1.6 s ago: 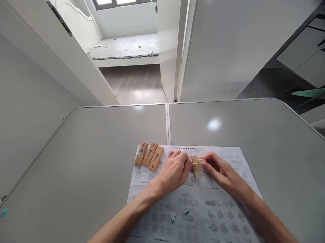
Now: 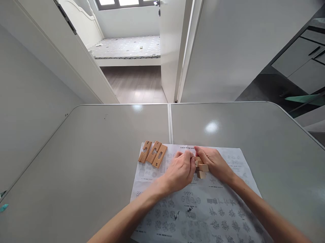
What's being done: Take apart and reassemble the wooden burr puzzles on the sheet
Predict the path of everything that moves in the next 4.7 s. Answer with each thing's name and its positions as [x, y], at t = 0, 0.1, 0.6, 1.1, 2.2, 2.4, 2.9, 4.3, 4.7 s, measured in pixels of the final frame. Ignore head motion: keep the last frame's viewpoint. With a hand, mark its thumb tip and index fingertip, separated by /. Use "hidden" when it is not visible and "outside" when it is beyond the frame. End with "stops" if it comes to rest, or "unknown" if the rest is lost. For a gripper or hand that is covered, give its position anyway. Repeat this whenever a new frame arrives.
light wooden cross-shaped burr puzzle: [201, 167] [202, 168] [202, 168] [204, 169] [203, 170] [204, 170] [203, 169] [188, 155] [192, 158]
left hand: [194, 159]/[192, 166] [194, 159]/[192, 166] [196, 160]/[193, 166] [199, 162]/[193, 169] [200, 168]/[191, 168] [200, 168]/[191, 168] [200, 165]/[192, 170] [184, 146]/[182, 158] [187, 149]/[185, 162]
right hand: [195, 146]/[202, 162] [196, 146]/[203, 163] [197, 146]/[204, 163] [195, 146]/[203, 163] [196, 149]/[202, 165] [196, 148]/[203, 165] [198, 147]/[201, 161] [196, 163]/[192, 160] [196, 163]/[194, 167]

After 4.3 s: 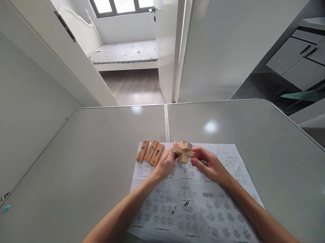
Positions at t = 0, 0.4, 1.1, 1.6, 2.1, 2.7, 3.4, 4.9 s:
light wooden cross-shaped burr puzzle: [183, 151] [186, 154] [192, 153] [190, 152] [190, 152] [188, 159] [188, 157] [189, 160]
left hand: [178, 142]/[177, 155] [182, 145]/[180, 159] [197, 165]/[195, 148] [195, 159]/[193, 155] [197, 161]/[192, 155] [201, 177]/[193, 145] [197, 168]/[189, 145] [195, 167]/[190, 153]
right hand: [190, 158]/[188, 157] [190, 159]/[189, 163] [199, 150]/[205, 171] [198, 153]/[199, 170] [197, 154]/[198, 170] [197, 151]/[200, 170] [191, 161]/[194, 164] [194, 159]/[207, 171]

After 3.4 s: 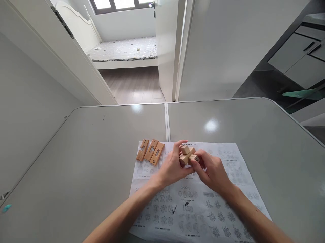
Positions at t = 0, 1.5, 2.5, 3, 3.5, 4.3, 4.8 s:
left hand: [197, 168]/[189, 144] [195, 166]/[190, 152] [194, 165]/[189, 150] [193, 163]/[188, 149] [193, 163]/[189, 150] [199, 170]/[192, 152] [198, 168]/[192, 153]
right hand: [192, 160]/[195, 163] [195, 158]/[207, 171] [195, 157]/[205, 170] [182, 167]/[188, 148] [184, 165]/[188, 151] [197, 159]/[207, 170] [198, 155]/[207, 168]

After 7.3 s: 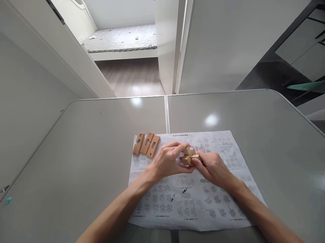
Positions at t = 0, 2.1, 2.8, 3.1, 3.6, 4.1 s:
light wooden cross-shaped burr puzzle: [189, 157] [224, 226] [221, 226] [228, 242] [233, 237] [231, 227]
left hand: [193, 163]/[193, 149] outside/[249, 223] outside/[236, 213] outside/[245, 228] outside/[260, 223] outside/[278, 222]
right hand: [193, 159]/[202, 168] [222, 234]/outside [222, 235]/outside outside [228, 242]/[219, 237] [236, 230]/[214, 210]

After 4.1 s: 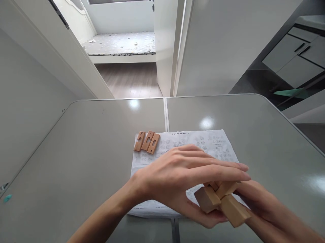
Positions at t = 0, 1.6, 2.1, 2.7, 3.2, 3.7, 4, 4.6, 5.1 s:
light wooden cross-shaped burr puzzle: [221, 198] [225, 189] [203, 161] [199, 157] [201, 158] [202, 161] [201, 157] [200, 156] [203, 144]
left hand: [230, 216]/[254, 187] [225, 212]/[235, 176] [213, 194]/[215, 156] [202, 181]/[206, 152] [207, 180]/[206, 161] [210, 180]/[207, 166] [210, 180]/[208, 159] [203, 183]/[212, 147] [200, 150]/[203, 141]
right hand: [225, 201]/[208, 190] [233, 202]/[231, 219] [210, 171]/[218, 186] [208, 165]/[221, 180] [209, 167]/[221, 179] [209, 169]/[221, 180] [208, 165]/[215, 173] [209, 160]/[194, 156] [211, 148]/[198, 144]

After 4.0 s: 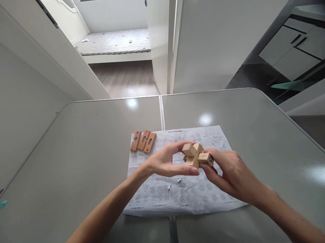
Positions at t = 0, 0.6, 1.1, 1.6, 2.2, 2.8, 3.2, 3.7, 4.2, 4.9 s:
light wooden cross-shaped burr puzzle: [195, 155] [193, 155] [197, 142] [192, 147] [192, 152] [191, 155] [190, 154] [190, 153] [189, 157] [187, 160]
left hand: [202, 179]/[202, 157] [196, 182]/[206, 144] [194, 149]/[197, 139] [198, 159]/[196, 134] [199, 160]/[195, 146] [197, 162]/[195, 152] [196, 163]/[193, 154] [189, 155]/[192, 148] [185, 156]/[190, 155] [181, 161]/[183, 160]
right hand: [202, 164]/[209, 171] [202, 158]/[188, 155] [204, 146]/[193, 142] [201, 147]/[194, 147] [199, 153]/[208, 167] [198, 155]/[204, 166] [198, 157]/[204, 167] [192, 158]/[200, 168] [186, 161]/[196, 170] [183, 162]/[188, 170]

